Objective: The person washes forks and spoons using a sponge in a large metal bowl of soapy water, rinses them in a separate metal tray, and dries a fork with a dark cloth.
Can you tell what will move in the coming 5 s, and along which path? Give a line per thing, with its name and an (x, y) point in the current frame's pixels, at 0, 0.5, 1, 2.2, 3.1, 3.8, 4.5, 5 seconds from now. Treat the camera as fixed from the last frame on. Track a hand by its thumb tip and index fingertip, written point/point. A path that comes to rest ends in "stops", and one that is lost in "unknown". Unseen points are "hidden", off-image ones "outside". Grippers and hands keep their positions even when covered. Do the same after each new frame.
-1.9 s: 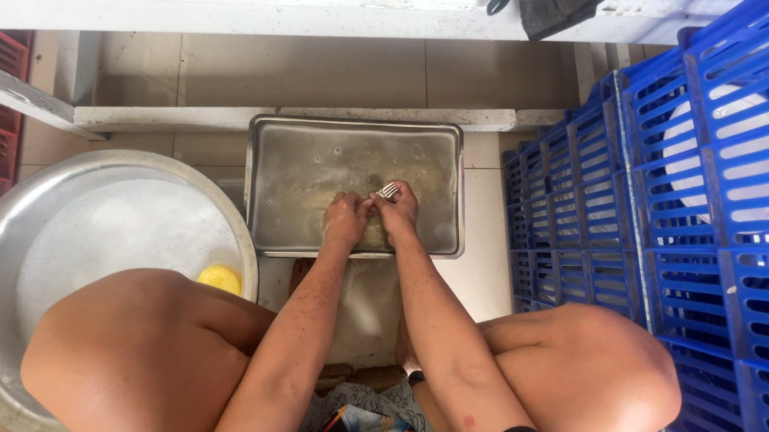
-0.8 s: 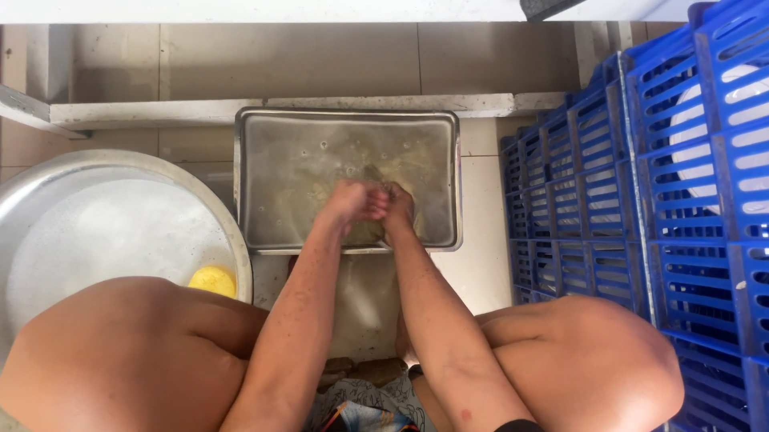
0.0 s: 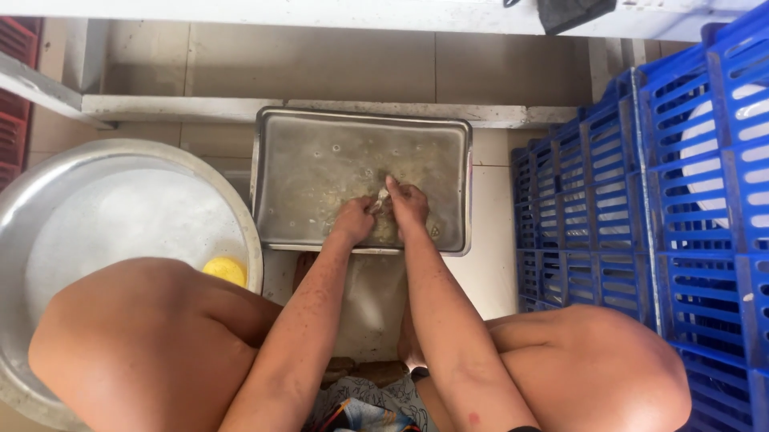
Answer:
metal fork: (379, 199) (342, 191) (358, 190) (376, 198) (376, 224) stops
left hand: (369, 215)/(374, 207) (358, 210)/(362, 207) (355, 201)/(361, 201) (372, 211)/(378, 215) (370, 226)/(371, 232) stops
right hand: (388, 179)/(393, 190) (332, 185)/(333, 203) (393, 181)/(385, 196) (397, 198)/(384, 204) (387, 212)/(383, 215) (380, 212)/(387, 211) (394, 210)/(392, 211) (386, 212)/(384, 216)

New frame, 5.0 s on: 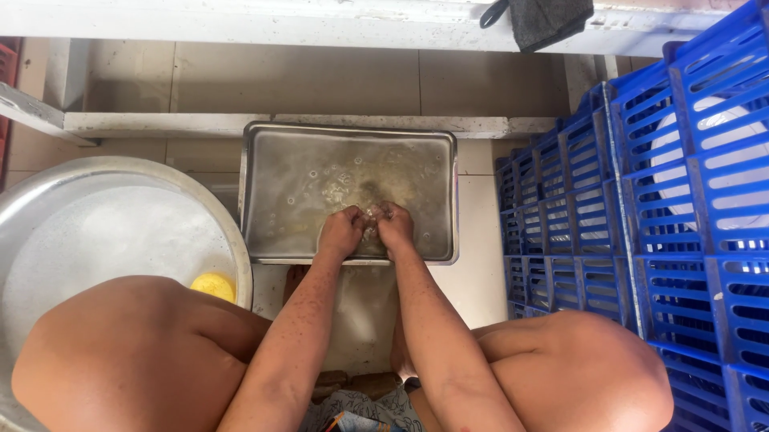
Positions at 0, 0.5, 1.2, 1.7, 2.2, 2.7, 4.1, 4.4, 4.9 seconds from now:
metal fork: (369, 216) (367, 204) (388, 152) (388, 143) (388, 150) (398, 167) (411, 177) (447, 148) (473, 132)
dark cloth: (550, 22) (550, 22) (550, 22) (550, 22) (550, 22) outside (458, 199) (421, 190) (431, 191)
left hand: (360, 221)/(363, 221) (350, 221)/(355, 221) (377, 192)/(382, 196) (371, 153)/(378, 143) (392, 163)/(390, 163) (402, 174)/(402, 173) (414, 200)/(416, 195) (422, 204)/(433, 210) (405, 225)/(414, 235)
right hand: (375, 206)/(373, 210) (386, 184)/(383, 183) (377, 168)/(372, 160) (375, 164)/(372, 159) (373, 232)/(384, 214) outside (468, 165)/(445, 159) (426, 179)/(423, 170) (449, 174)/(446, 168)

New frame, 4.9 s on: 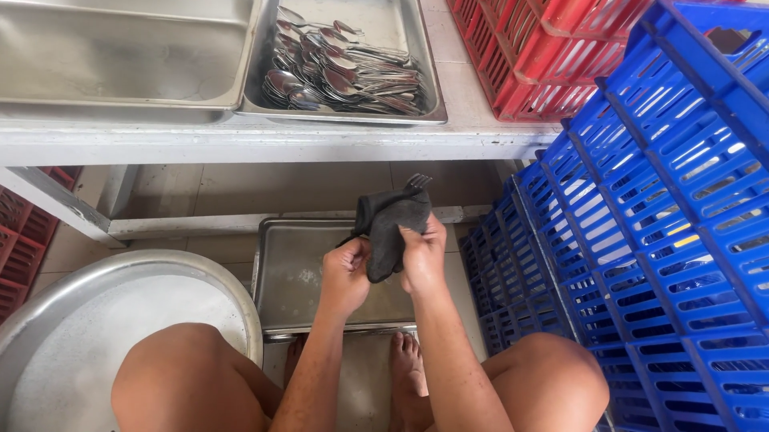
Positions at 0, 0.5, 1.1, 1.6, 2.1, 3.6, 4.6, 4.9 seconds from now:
metal fork: (412, 187) (381, 194) (311, 206) (366, 217) (372, 221) (375, 231) (392, 205) (397, 202)
dark cloth: (390, 226) (368, 243) (361, 257) (403, 225) (392, 224) (395, 225) (377, 227) (380, 231)
left hand: (375, 250)/(382, 255) (334, 228)/(332, 235) (318, 211)/(330, 214) (358, 230)/(369, 237) (362, 229)/(373, 245) (367, 242)/(370, 249) stops
right hand: (402, 217)/(400, 213) (373, 231)/(363, 230) (351, 262)/(356, 240) (437, 218)/(415, 210) (440, 213)/(388, 196) (395, 212)/(395, 210) (388, 208)/(381, 218) (385, 209)/(379, 219)

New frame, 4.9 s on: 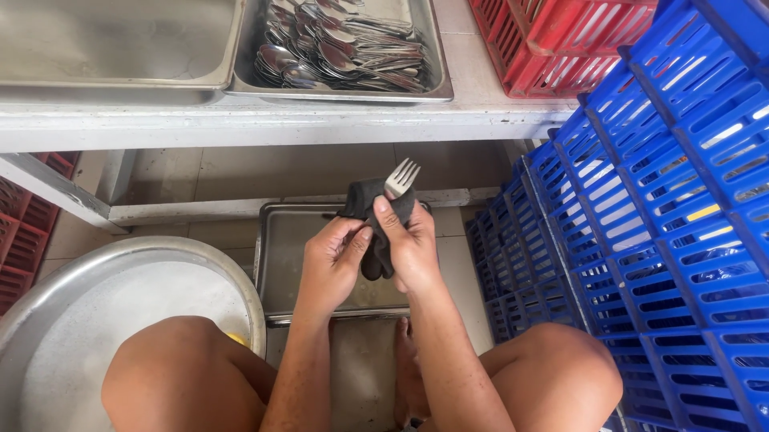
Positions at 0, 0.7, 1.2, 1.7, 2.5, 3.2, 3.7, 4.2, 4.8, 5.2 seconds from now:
metal fork: (395, 187) (345, 196) (299, 209) (318, 212) (313, 227) (377, 127) (357, 138) (353, 153) hidden hidden
dark cloth: (374, 220) (352, 235) (358, 257) (489, 95) (479, 130) stops
left hand: (365, 226)/(373, 235) (350, 219)/(345, 210) (307, 216)/(308, 214) (322, 218)/(320, 216) (329, 240)/(333, 238) (380, 299)/(377, 295) unknown
right hand: (383, 194)/(376, 205) (337, 222)/(338, 234) (350, 251)/(352, 251) (501, 77)/(513, 58) (343, 256)/(335, 239) (403, 140)/(400, 141) (388, 139)/(379, 139) (385, 144)/(375, 145) (390, 263)/(394, 248) (352, 299)/(358, 286)

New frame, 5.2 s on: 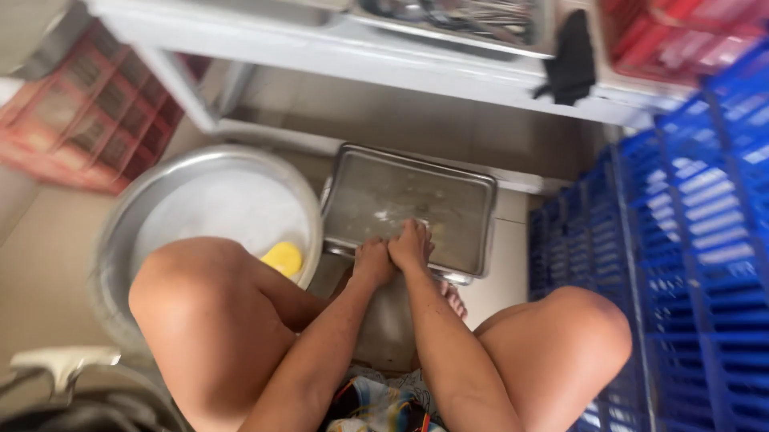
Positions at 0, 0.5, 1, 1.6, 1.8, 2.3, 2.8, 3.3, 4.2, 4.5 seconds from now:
yellow sponge: (282, 258) (248, 259) (233, 266) (226, 243) (227, 236) (242, 221) (272, 203) (284, 193) (275, 197) (269, 203)
metal fork: hidden hidden hidden hidden hidden (184, 235) (219, 227) (241, 218) (226, 225) (227, 223)
left hand: (392, 257)/(390, 249) (258, 241)/(253, 234) (225, 277)/(212, 283) (222, 275)/(211, 276) (223, 269)/(211, 263) (219, 231)/(214, 225) (230, 223)/(225, 218) (253, 218)/(244, 210) (240, 224)/(228, 216) (229, 219)/(226, 214)
right hand: (396, 236)/(404, 229) (275, 251)/(271, 231) (253, 277)/(238, 245) (244, 253)/(242, 229) (245, 249)/(245, 223) (247, 237)/(260, 216) (266, 217)/(285, 210) (272, 203)/(285, 205) (267, 205)/(284, 204) (263, 209)/(280, 201)

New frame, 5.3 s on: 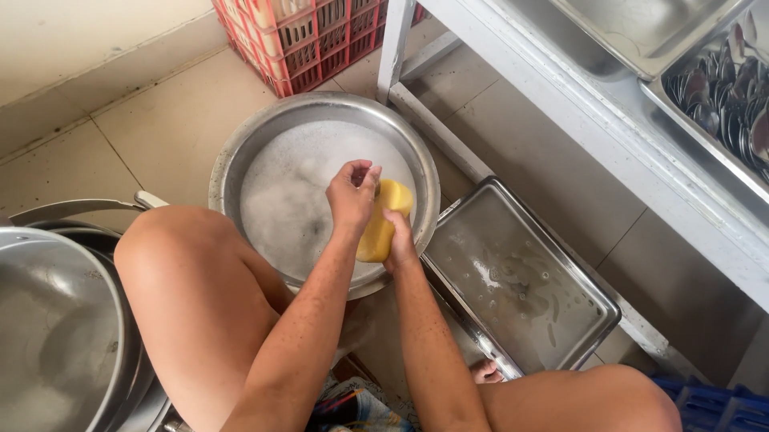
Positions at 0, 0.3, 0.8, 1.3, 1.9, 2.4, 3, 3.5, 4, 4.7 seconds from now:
yellow sponge: (384, 218) (374, 216) (367, 170) (369, 181) (376, 197) (402, 177) (379, 185) (387, 192) (389, 177) (389, 176)
metal fork: (370, 180) (350, 187) (357, 196) (359, 205) (358, 213) (373, 199) (366, 210) (364, 208) (372, 205) (366, 201)
left hand: (375, 171)/(371, 168) (353, 190)/(358, 186) (356, 204)/(366, 196) (359, 208)/(370, 207) (362, 210)/(372, 208) (370, 208)/(381, 207) (362, 216)/(369, 211) (362, 215)/(367, 208) (372, 212)/(375, 210) (360, 214)/(365, 210)
right hand: (381, 209)/(384, 195) (369, 200)/(376, 187) (368, 186)/(365, 146) (376, 199)/(363, 171) (379, 204)/(365, 183) (398, 187)/(397, 160) (378, 203)/(364, 186) (394, 203)/(377, 182) (392, 198)/(379, 179) (388, 196)/(382, 174)

